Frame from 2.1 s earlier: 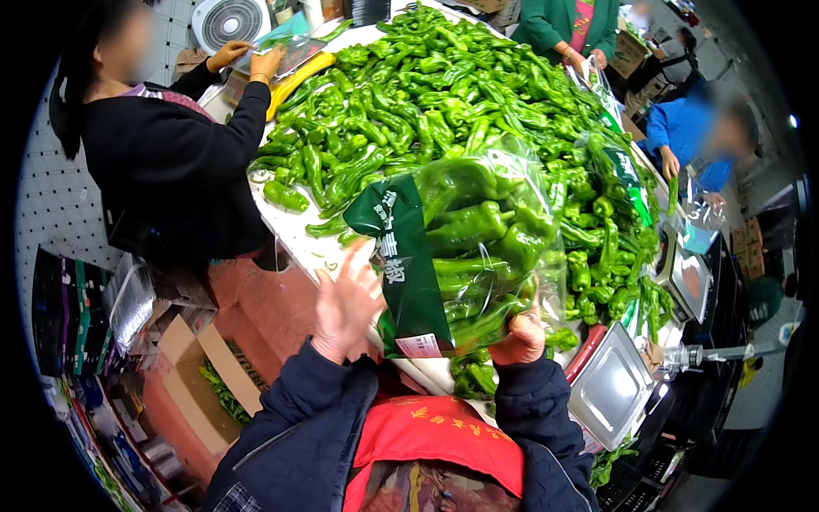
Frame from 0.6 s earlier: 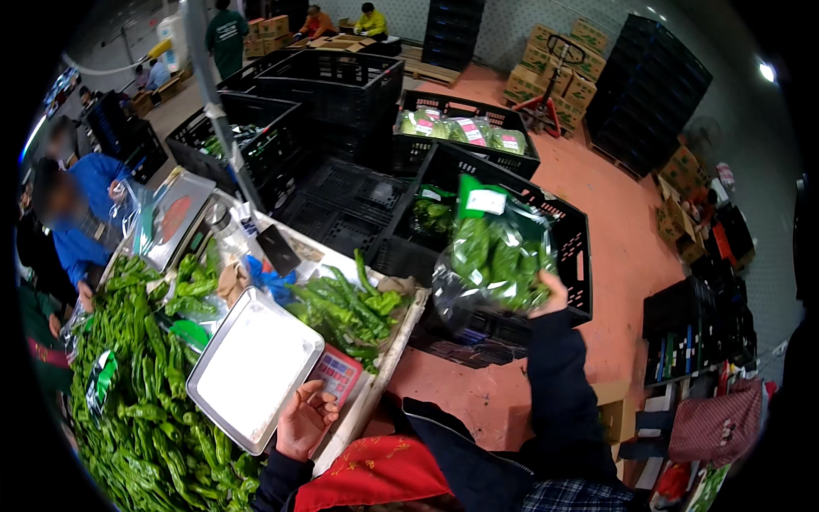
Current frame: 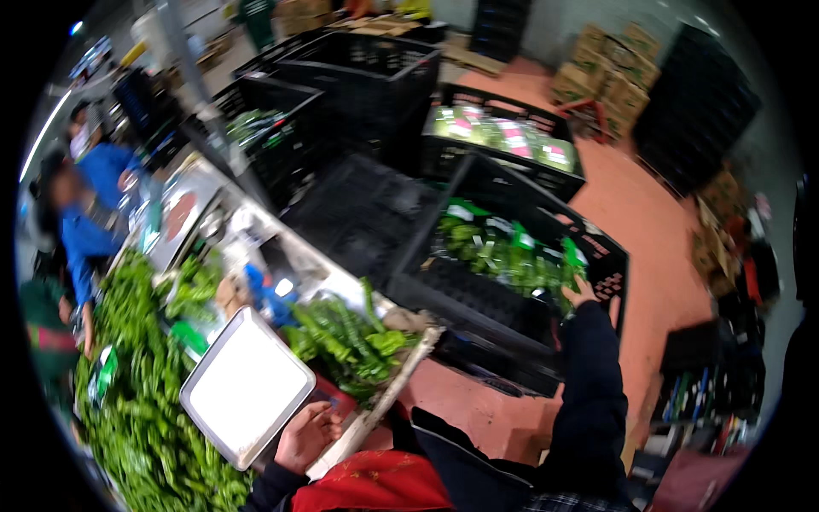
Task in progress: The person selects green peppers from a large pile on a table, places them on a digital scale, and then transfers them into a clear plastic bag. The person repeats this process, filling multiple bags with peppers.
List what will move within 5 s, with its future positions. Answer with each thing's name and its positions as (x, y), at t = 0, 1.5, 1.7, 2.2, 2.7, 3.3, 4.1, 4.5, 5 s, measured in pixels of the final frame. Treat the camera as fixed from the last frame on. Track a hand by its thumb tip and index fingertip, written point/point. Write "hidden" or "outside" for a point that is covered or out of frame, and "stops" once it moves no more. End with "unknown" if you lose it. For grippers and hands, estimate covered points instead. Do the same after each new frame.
clear and green bag of peppers: (555, 271) hidden hidden hidden hidden hidden (564, 294) (564, 294) hidden
clear and green bag of peppers: (102, 375) (100, 378) (99, 384) (97, 394) (87, 439) (166, 489) (203, 470) (247, 460) (524, 270)
left hand: (306, 410)/(328, 406) (230, 504)/(233, 493) (221, 502)/(224, 490) (217, 496)/(223, 481) (184, 469)/(190, 452) (203, 494)/(201, 463) (224, 475)/(231, 448) (242, 473)/(256, 434) (299, 431)/(335, 402)
right hand: (560, 289)/(576, 274) (113, 397)/(95, 382) (108, 389)/(98, 381) (109, 385)/(109, 382) (62, 379)/(69, 385) (185, 439)/(181, 411) (281, 417)/(270, 408) (349, 386)/(323, 378) (587, 274)/(571, 261)

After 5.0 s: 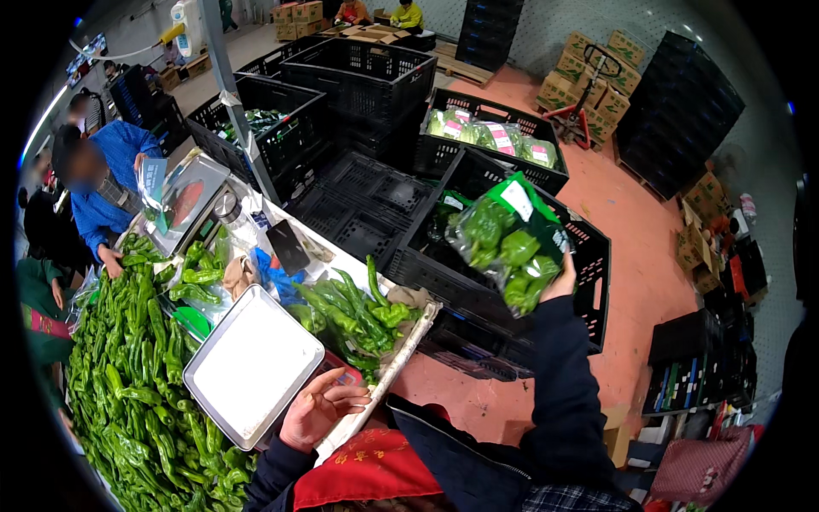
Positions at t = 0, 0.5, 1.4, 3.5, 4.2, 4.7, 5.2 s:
clear and green bag of peppers: (509, 243) (476, 240) (362, 428) hidden hidden hidden hidden
hook-shaped green pepper: hidden hidden (265, 483) (246, 499) (246, 486) stops
left hand: (311, 396)/(344, 370) (308, 400)/(330, 384) (269, 485)/(273, 475) (238, 506)/(234, 490) (236, 501)/(234, 483) (235, 499)/(233, 493) (233, 509)/(237, 487)
right hand: (566, 248)/(551, 237) (490, 265)/(502, 262) (260, 450)/(256, 447) (269, 501)/(250, 490) (258, 474)/(263, 486) (254, 471)/(265, 487) (256, 481)/(270, 495)

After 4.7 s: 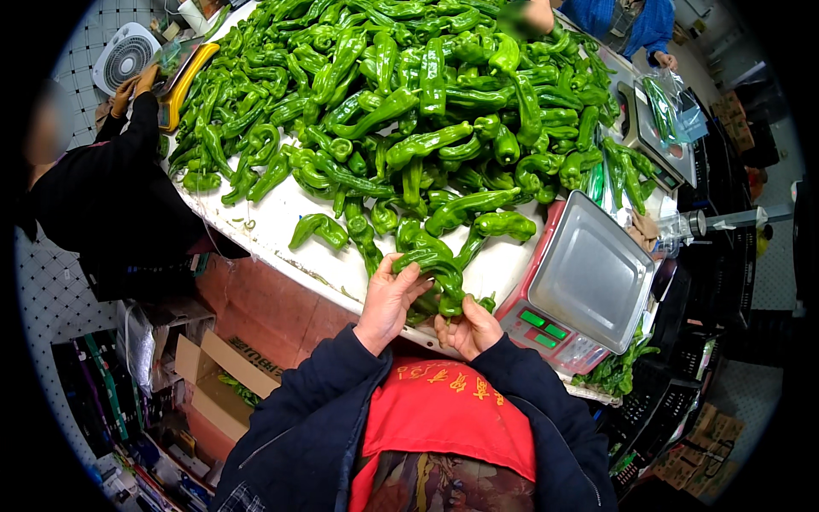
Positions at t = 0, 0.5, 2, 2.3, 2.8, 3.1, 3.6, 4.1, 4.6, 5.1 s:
hook-shaped green pepper: (438, 271) (433, 273) (367, 274) (366, 273) (372, 283) (370, 282) (381, 285) (589, 278) (578, 259) (578, 259)
straight green pepper: hidden (434, 247) (462, 284) (436, 267) (437, 261) (441, 262) (449, 275) (628, 293) (613, 299) (613, 299)
wrinkled tapered green pepper: hidden hidden (393, 280) (393, 280) (401, 296) (394, 289) (403, 299) (610, 292) (598, 285) (598, 285)
large light green pepper: (496, 228) (496, 228) (496, 228) (496, 228) (496, 228) (496, 228) (496, 228) (496, 228) (503, 225) (471, 236)
left hand: (412, 265)/(412, 254) (380, 255)/(415, 253) (371, 271)/(378, 256) (374, 271)/(381, 254) (387, 289)/(398, 267) (381, 281)/(396, 266) (392, 286)/(409, 275) (584, 301)/(579, 260) (484, 235)/(490, 218) (449, 245)/(462, 255)
right hand: (472, 290)/(441, 299) (461, 298)/(437, 311) (474, 282)/(455, 272) (435, 273)/(429, 260) (423, 297)/(421, 273) (432, 300)/(430, 273) (437, 309)/(439, 280) (604, 308)/(617, 291) (600, 329)/(609, 312) (493, 299)/(491, 284)

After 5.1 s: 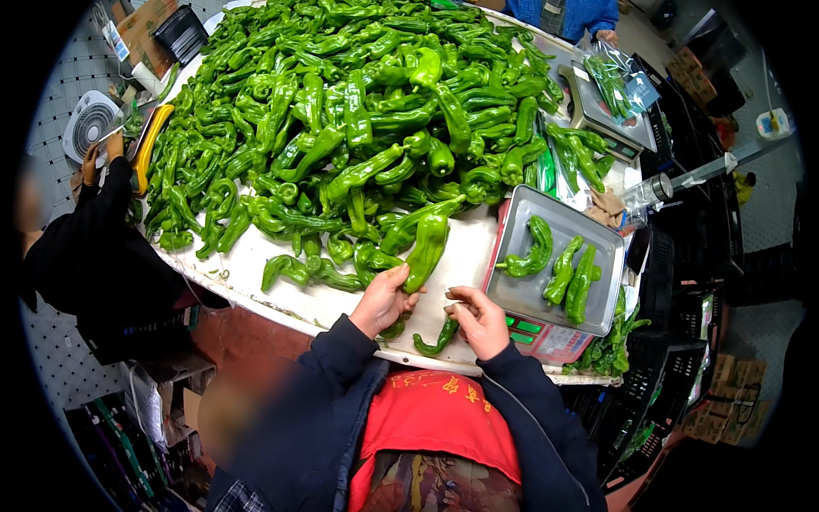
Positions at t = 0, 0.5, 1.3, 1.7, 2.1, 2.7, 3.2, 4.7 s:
large light green pepper: (426, 251) (406, 254) (395, 259) (385, 262) (379, 264) (289, 327) (232, 452) hidden
left hand: (406, 264)/(421, 271) (384, 268)/(404, 277) (378, 274)/(398, 282) (377, 268)/(389, 260) (373, 267)/(373, 240) (269, 313)/(278, 304) (230, 461)/(229, 453) (378, 298)/(378, 285)
right hand: (456, 308)/(453, 293) (417, 278)/(412, 271) (398, 274)/(404, 261) (389, 285)/(398, 263) (387, 293)/(393, 266) (388, 292)/(383, 289) (356, 304)/(352, 305) (396, 314)/(390, 287)

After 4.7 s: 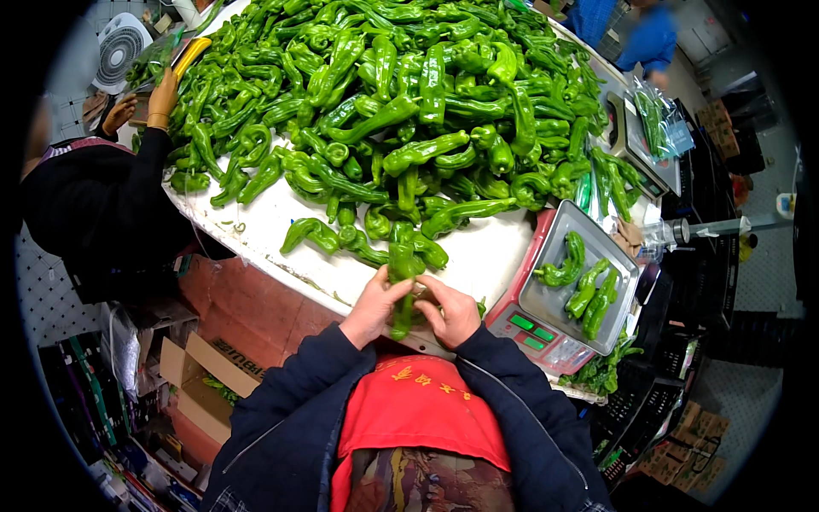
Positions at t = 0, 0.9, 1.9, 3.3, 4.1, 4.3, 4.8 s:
long broad green pepper: (402, 274) (378, 278) (351, 279) (585, 261) (585, 270) stops
bumpy green pepper: (429, 251) (420, 255) (378, 287) (595, 287) (600, 275) stops
slender green pepper: hidden (480, 244) (479, 243) (616, 290) hidden hidden hidden
left hand: (409, 282)/(408, 268) (366, 259)/(398, 252) (361, 287)/(381, 273) (587, 272)/(587, 243) (403, 256)/(402, 239) (414, 270)/(416, 246) (387, 285)/(398, 265)
right hand: (426, 301)/(427, 273) (441, 274)/(425, 259) (446, 269)/(459, 256) (584, 321)/(615, 301) (527, 336)/(526, 327) (490, 327)/(484, 321) (452, 281)/(446, 277)

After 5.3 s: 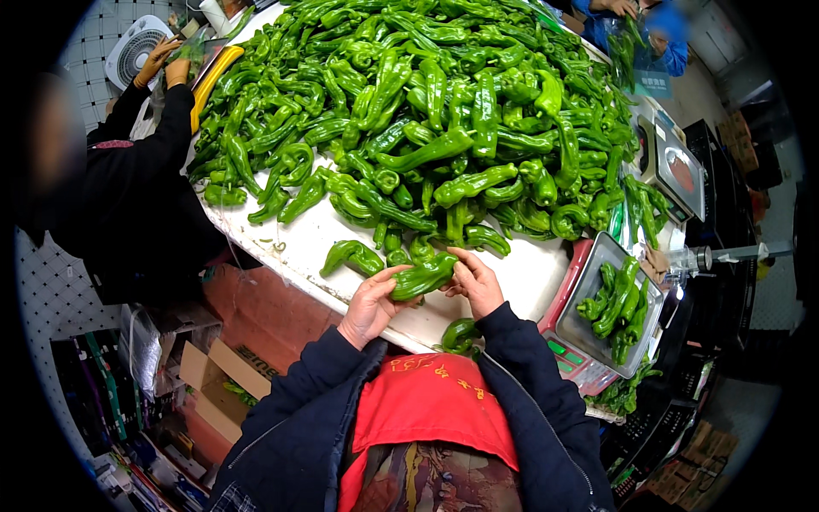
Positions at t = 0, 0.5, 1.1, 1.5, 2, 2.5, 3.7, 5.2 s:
short plump green pepper: (422, 276) (405, 285) (387, 264) (411, 253) (384, 253) (380, 257) (387, 258) (543, 307)
long wrinkled green pepper: (475, 184) (475, 184) (486, 195) (446, 248) (411, 254) (406, 256) (413, 260) (547, 320)
smooth long green pepper: (456, 225) (456, 225) (456, 225) (456, 225) (456, 225) (460, 226) (438, 253) (571, 323)
left hand: (394, 281)/(410, 268) (413, 309)/(405, 280) (397, 274)/(405, 263) (406, 253)/(439, 236) (381, 253)/(420, 241) (373, 254)/(413, 242) (379, 257)/(410, 246) (537, 323)/(541, 286)
right hand: (455, 266)/(448, 253) (423, 272)/(421, 264) (472, 232)/(479, 222) (468, 274)/(460, 252) (462, 255)/(465, 246) (457, 251)/(456, 235) (456, 286)/(465, 267) (544, 339)/(551, 309)

